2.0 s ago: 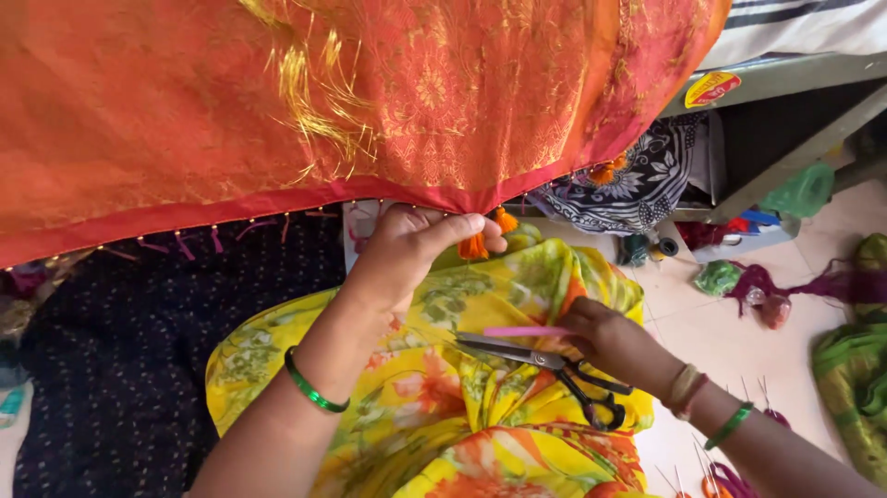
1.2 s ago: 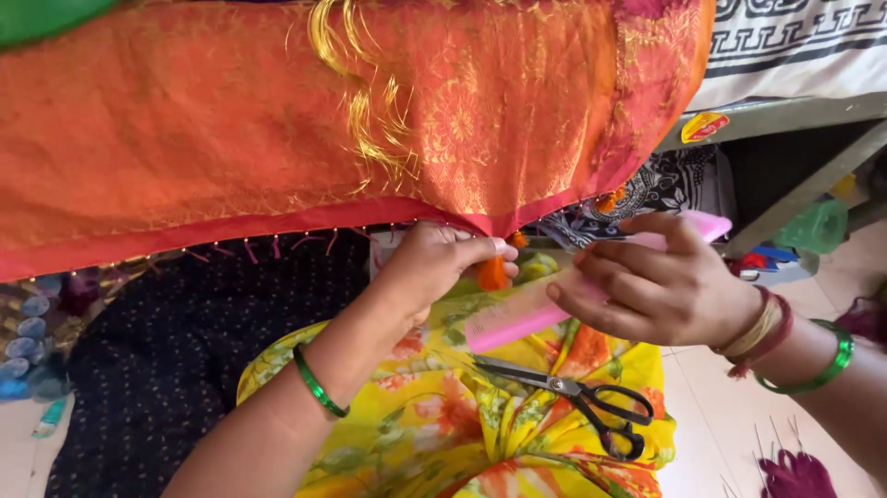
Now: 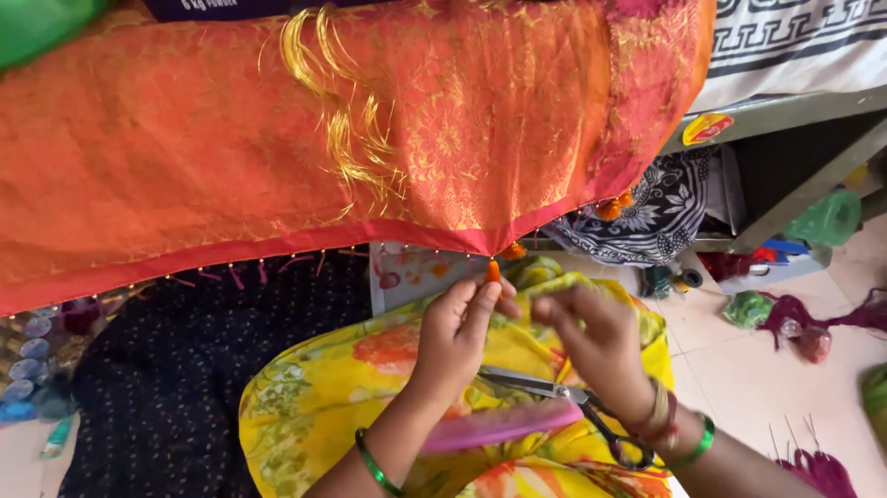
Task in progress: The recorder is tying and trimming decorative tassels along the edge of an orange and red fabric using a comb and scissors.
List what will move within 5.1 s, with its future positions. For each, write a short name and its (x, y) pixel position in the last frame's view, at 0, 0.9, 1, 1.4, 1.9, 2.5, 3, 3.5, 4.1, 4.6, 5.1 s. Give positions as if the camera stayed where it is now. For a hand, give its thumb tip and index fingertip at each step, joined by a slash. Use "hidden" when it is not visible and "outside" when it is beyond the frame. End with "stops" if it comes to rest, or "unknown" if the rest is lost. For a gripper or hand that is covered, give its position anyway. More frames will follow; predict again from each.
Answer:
orange thread tassel: (493, 273) (493, 272) (495, 273) (506, 271) (508, 270) (499, 268) (489, 277) (496, 278) (501, 289) (499, 286) (499, 279)
left hand: (493, 289)/(506, 294) (499, 283)/(495, 280) (502, 285)/(492, 281) (502, 276)/(503, 267) (510, 272)/(514, 264) (493, 269)/(503, 264) (470, 267)/(481, 262) (476, 265)/(489, 261) (488, 273)/(506, 272) (482, 272)/(499, 270) (483, 287)/(491, 284)
right hand: (541, 313)/(538, 308) (520, 268)/(494, 263) (510, 253)/(485, 255) (513, 279)/(493, 291) (541, 280)/(542, 272) (507, 238)/(499, 240) (772, 289)/(752, 291) unknown

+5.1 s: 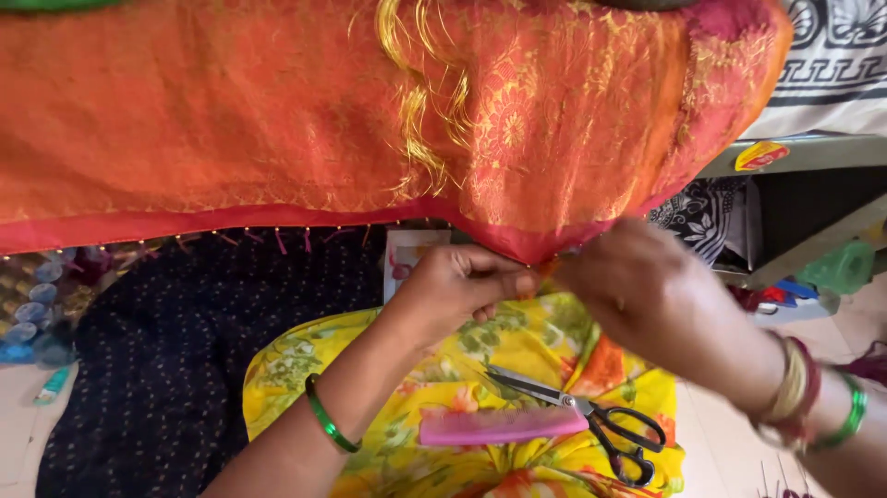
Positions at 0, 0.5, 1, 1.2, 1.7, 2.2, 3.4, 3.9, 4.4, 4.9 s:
orange thread tassel: (541, 271) (504, 244) (498, 267) (510, 264) (495, 266) (492, 271) hidden (535, 249) stops
left hand: (524, 277)/(530, 275) (505, 258)/(512, 252) (503, 269)/(502, 260) (508, 276)/(513, 269) (502, 270)/(499, 261) (505, 267)/(501, 259) (528, 268)/(532, 257) (529, 263)/(525, 254) (522, 247)/(515, 254) (531, 269)/(523, 266)
right hand: (572, 298)/(559, 288) (504, 253)/(485, 235) (516, 263)/(507, 242) (532, 283)/(528, 258) (541, 289)/(529, 280) (515, 250)/(499, 235) (542, 247)/(533, 238) (556, 251)/(547, 247) (546, 250)/(539, 250) (541, 251)/(539, 244)

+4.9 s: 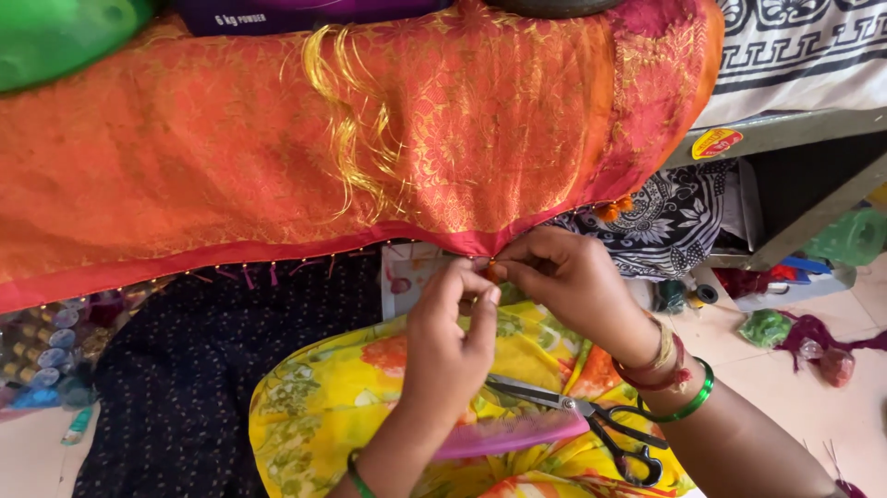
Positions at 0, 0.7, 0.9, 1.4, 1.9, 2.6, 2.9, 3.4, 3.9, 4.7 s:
left hand: (493, 291)/(484, 289) (496, 296)/(494, 289) (490, 289)/(489, 285) (498, 298)/(498, 294) (511, 312)/(509, 300) (473, 291)/(477, 272) (473, 267)/(467, 272) (491, 287)/(486, 284) (481, 284)/(481, 281) (481, 288)/(467, 283)
right hand: (505, 271)/(504, 263) (529, 291)/(513, 276) (511, 291)/(500, 266) (523, 294)/(514, 278) (518, 277)/(522, 270) (521, 289)/(514, 280) (536, 283)/(504, 273) (525, 292)/(514, 278) (502, 281)/(495, 251) (503, 281)/(492, 265)

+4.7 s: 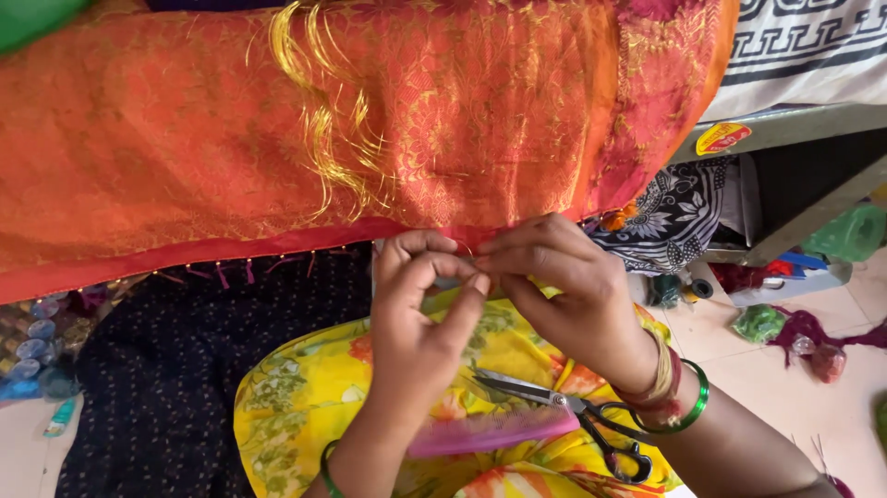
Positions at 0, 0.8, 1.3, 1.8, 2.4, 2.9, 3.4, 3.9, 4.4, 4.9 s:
black-handled scissors: (568, 403) (568, 403) (568, 403) (568, 403) (569, 402) (592, 394) (610, 375) (602, 351) (645, 311) (570, 252)
orange thread tassel: hidden hidden (506, 290) (492, 262) (479, 238) (490, 231) (468, 244) (477, 249) (483, 240) (463, 236)
left hand: (478, 284)/(464, 278) (500, 293)/(492, 286) (478, 267)/(471, 270) (494, 297)/(492, 293) (469, 243)/(466, 244) (483, 250)/(478, 253) (462, 251)/(454, 259) (457, 261)/(453, 264) (482, 234)/(490, 231) (466, 249)/(476, 245)
right hand: (502, 276)/(491, 261) (542, 303)/(513, 277) (543, 274)/(545, 271) (511, 327)/(506, 322) (640, 471)/(624, 433) (640, 449)/(635, 404) (638, 457)/(647, 442) (618, 417)/(644, 405) (670, 387)/(698, 362) (601, 328)/(627, 268)

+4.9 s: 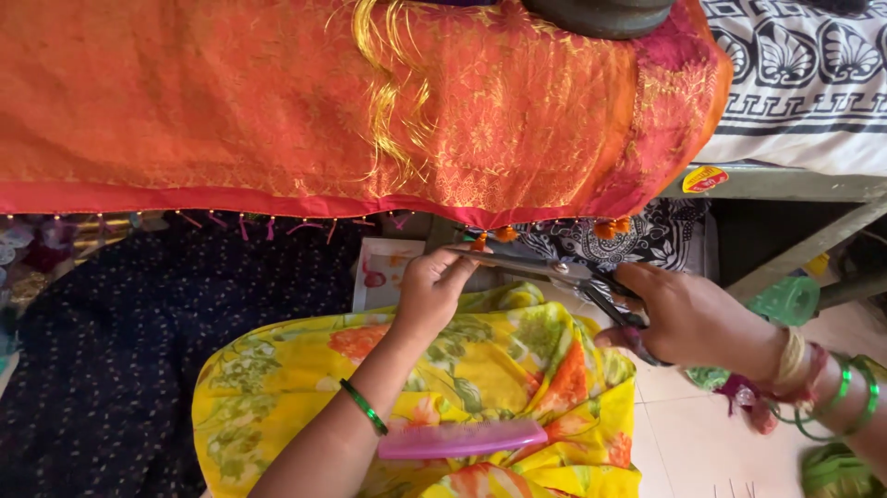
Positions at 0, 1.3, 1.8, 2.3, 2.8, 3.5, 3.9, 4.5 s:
black-handled scissors: (571, 273) (549, 271) (575, 383) (544, 426) stops
orange thread tassel: (478, 242) (475, 243) (504, 256) stops
loose orange thread bunch: hidden hidden (444, 280) (469, 276) (456, 289) (443, 301) (476, 333) (480, 335)
left hand: (474, 258)/(483, 256) (468, 259)/(478, 261) (436, 275)/(444, 275) (461, 279)/(470, 277) (428, 291)/(433, 288) (454, 301)/(448, 302) (465, 338)/(455, 344) (471, 335)/(461, 342)
right hand: (594, 343)/(621, 292) (570, 337)/(600, 301) (612, 431)/(615, 404) (492, 320)/(485, 298) (489, 305)/(487, 304) (631, 309)/(625, 304) (528, 240)/(526, 225) (512, 245)/(511, 227)

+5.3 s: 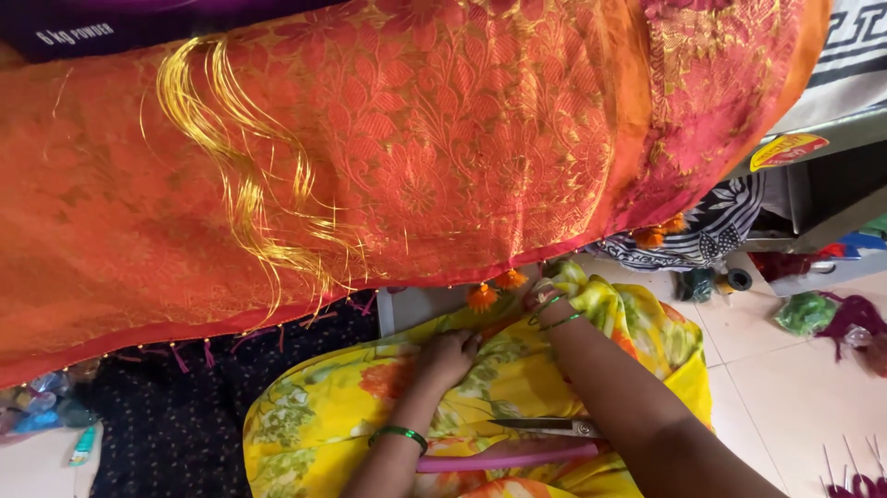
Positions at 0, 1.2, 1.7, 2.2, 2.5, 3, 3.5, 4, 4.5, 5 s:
loose orange thread bunch: (491, 329) (486, 335) (486, 334) (486, 333) (488, 334) (490, 332) (487, 334) (472, 339) hidden hidden
left hand: (479, 338)/(469, 343) (476, 339)/(470, 343) (475, 338)/(468, 345) (474, 337)/(467, 342) (476, 340)/(468, 346) (477, 336)/(468, 340) (477, 338)/(470, 342) (475, 337)/(470, 339) (480, 283)/(478, 247) (457, 296)/(447, 292)
right hand: (481, 266)/(476, 244) (483, 267)/(470, 242) (503, 285)/(490, 259) (555, 350)/(543, 322) (499, 295)/(488, 268) (484, 267)/(475, 244) (494, 263)/(485, 243) (707, 295)/(717, 277) (706, 384)/(710, 380) (731, 411)/(727, 400)

